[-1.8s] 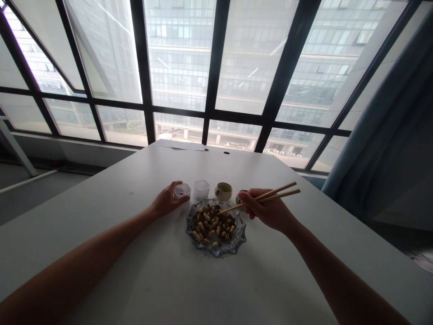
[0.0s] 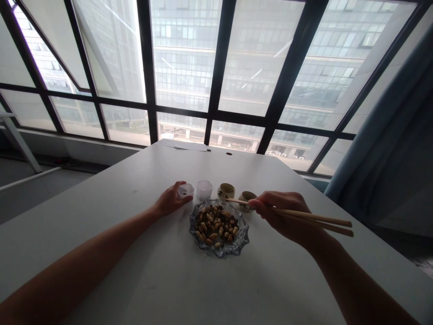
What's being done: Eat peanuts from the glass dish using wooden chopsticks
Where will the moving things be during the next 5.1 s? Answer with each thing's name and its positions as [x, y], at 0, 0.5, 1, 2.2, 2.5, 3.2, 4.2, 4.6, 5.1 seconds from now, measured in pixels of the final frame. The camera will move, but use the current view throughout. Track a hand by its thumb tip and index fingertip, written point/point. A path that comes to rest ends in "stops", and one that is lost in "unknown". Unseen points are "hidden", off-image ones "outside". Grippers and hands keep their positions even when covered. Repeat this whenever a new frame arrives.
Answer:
wooden chopsticks: [281, 212] [292, 190] [252, 196] [256, 235] [272, 226] [276, 230] [275, 231] [278, 234] [274, 212]
right hand: [253, 206]/[259, 218] [270, 177]/[267, 192] [234, 184]/[234, 197] [242, 226]/[249, 237] [258, 214]/[264, 230] [257, 222]/[266, 240] [253, 222]/[264, 241] [255, 225]/[267, 245] [272, 194]/[274, 211]

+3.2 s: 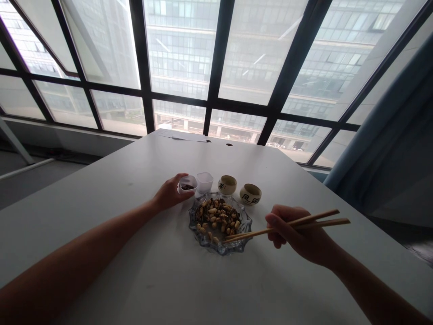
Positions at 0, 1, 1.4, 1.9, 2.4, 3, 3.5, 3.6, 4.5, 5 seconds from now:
wooden chopsticks: [286, 227] [285, 229] [288, 232] [282, 206] [299, 208] [305, 196] [306, 196] [308, 196] [305, 196] [248, 188]
small clear plastic cup: [204, 182] [204, 182] [204, 182] [204, 182] [204, 182] [204, 182] [204, 182] [204, 182] [214, 178] [213, 179]
left hand: [192, 192]/[188, 176] [193, 192]/[188, 176] [193, 193]/[188, 176] [192, 192]/[188, 176] [191, 186]/[185, 166] [234, 192]/[229, 178] [233, 197]/[235, 180] [234, 196]/[235, 180] [210, 187]/[224, 170] [213, 187]/[220, 164]
right hand: [265, 219]/[273, 237] [260, 219]/[271, 238] [263, 222]/[275, 244] [281, 187]/[281, 206] [295, 189]/[289, 210] [315, 175]/[304, 194] [314, 178]/[302, 195] [317, 178]/[304, 194] [313, 178]/[299, 195] [239, 181]/[241, 190]

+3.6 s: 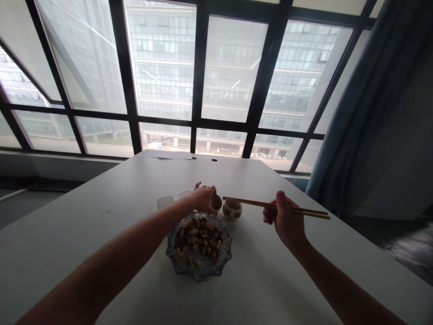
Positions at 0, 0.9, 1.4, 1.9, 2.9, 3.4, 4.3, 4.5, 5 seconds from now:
wooden chopsticks: [275, 207] [271, 208] [221, 205] [233, 232] [249, 209] [252, 204] [261, 201] [261, 201] [221, 204]
small clear plastic cup: [185, 194] [193, 197] [192, 198] [188, 201] stops
left hand: [216, 213]/[217, 197] [192, 206]/[204, 188] [194, 206]/[200, 182] [194, 204]/[195, 187] [169, 208]/[166, 197] [170, 210]/[166, 196] [168, 213]/[166, 195] [165, 214]/[167, 194] [170, 216]/[170, 195]
right hand: [278, 190]/[272, 205] [273, 190]/[267, 207] [211, 199]/[216, 207] [220, 215]/[230, 237] [242, 194]/[243, 210] [250, 188]/[250, 206] [261, 182]/[257, 201] [260, 181]/[258, 201] [216, 187]/[215, 204]

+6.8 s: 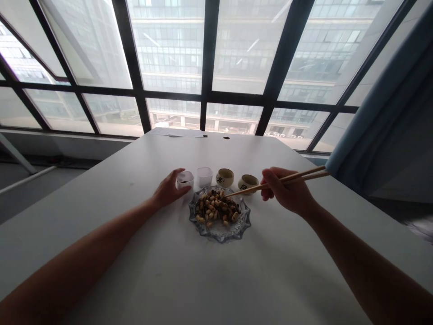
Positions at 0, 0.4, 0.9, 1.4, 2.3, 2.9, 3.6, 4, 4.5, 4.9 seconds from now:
wooden chopsticks: [275, 183] [264, 198] [258, 188] [260, 184] [269, 179] [266, 178] [219, 171] [251, 192] [260, 183] [265, 189]
small clear plastic cup: [185, 181] [185, 181] [185, 181] [185, 181] [185, 181] [185, 180] [179, 180] [176, 180] stops
right hand: [260, 173]/[264, 189] [244, 194]/[254, 205] [244, 177]/[250, 191] [254, 170]/[256, 183] [264, 164]/[264, 178] [265, 161]/[265, 176] [213, 160]/[218, 174] [239, 179]/[247, 195] [252, 170]/[254, 186] [245, 186]/[254, 200]

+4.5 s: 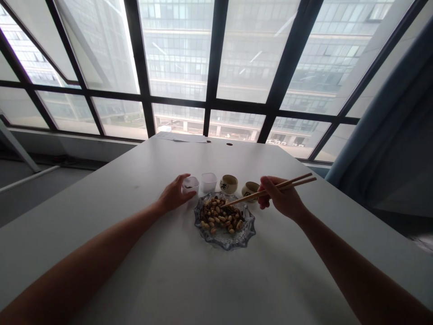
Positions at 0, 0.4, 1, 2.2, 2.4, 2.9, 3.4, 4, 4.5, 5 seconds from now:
wooden chopsticks: [267, 191] [273, 198] [272, 202] [292, 205] [291, 189] [296, 185] [257, 202] [274, 201] [270, 191] [270, 197]
left hand: [194, 193]/[190, 176] [194, 193]/[190, 176] [194, 192]/[190, 176] [191, 191]/[187, 174] [197, 187]/[192, 167] [210, 187]/[215, 167] [214, 188]/[221, 168] [213, 184]/[211, 163] [193, 183]/[189, 173] [193, 190]/[189, 177]
right hand: [260, 179]/[260, 194] [254, 195]/[261, 208] [252, 201]/[259, 214] [270, 196]/[272, 207] [276, 178]/[274, 193] [281, 171]/[275, 185] [246, 197]/[246, 201] [261, 183]/[265, 206] [261, 179]/[259, 195] [254, 189]/[257, 205]

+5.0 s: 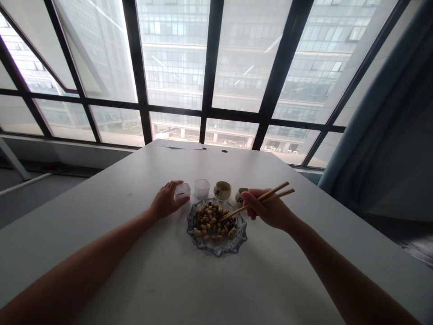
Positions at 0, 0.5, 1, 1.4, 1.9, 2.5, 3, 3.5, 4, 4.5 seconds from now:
wooden chopsticks: [257, 202] [259, 201] [262, 191] [266, 188] [251, 231] [274, 196] [273, 185] [245, 189] [247, 197] [264, 218]
small clear plastic cup: [182, 192] [182, 192] [182, 192] [182, 192] [182, 192] [179, 192] [176, 190] [176, 190] [171, 190] [175, 191]
right hand: [242, 195]/[246, 210] [244, 192]/[248, 209] [260, 173]/[257, 191] [267, 169]/[264, 186] [234, 224]/[245, 229] [263, 180]/[257, 195] [272, 167]/[267, 182] [241, 173]/[234, 188] [243, 181]/[240, 199] [261, 205]/[254, 218]

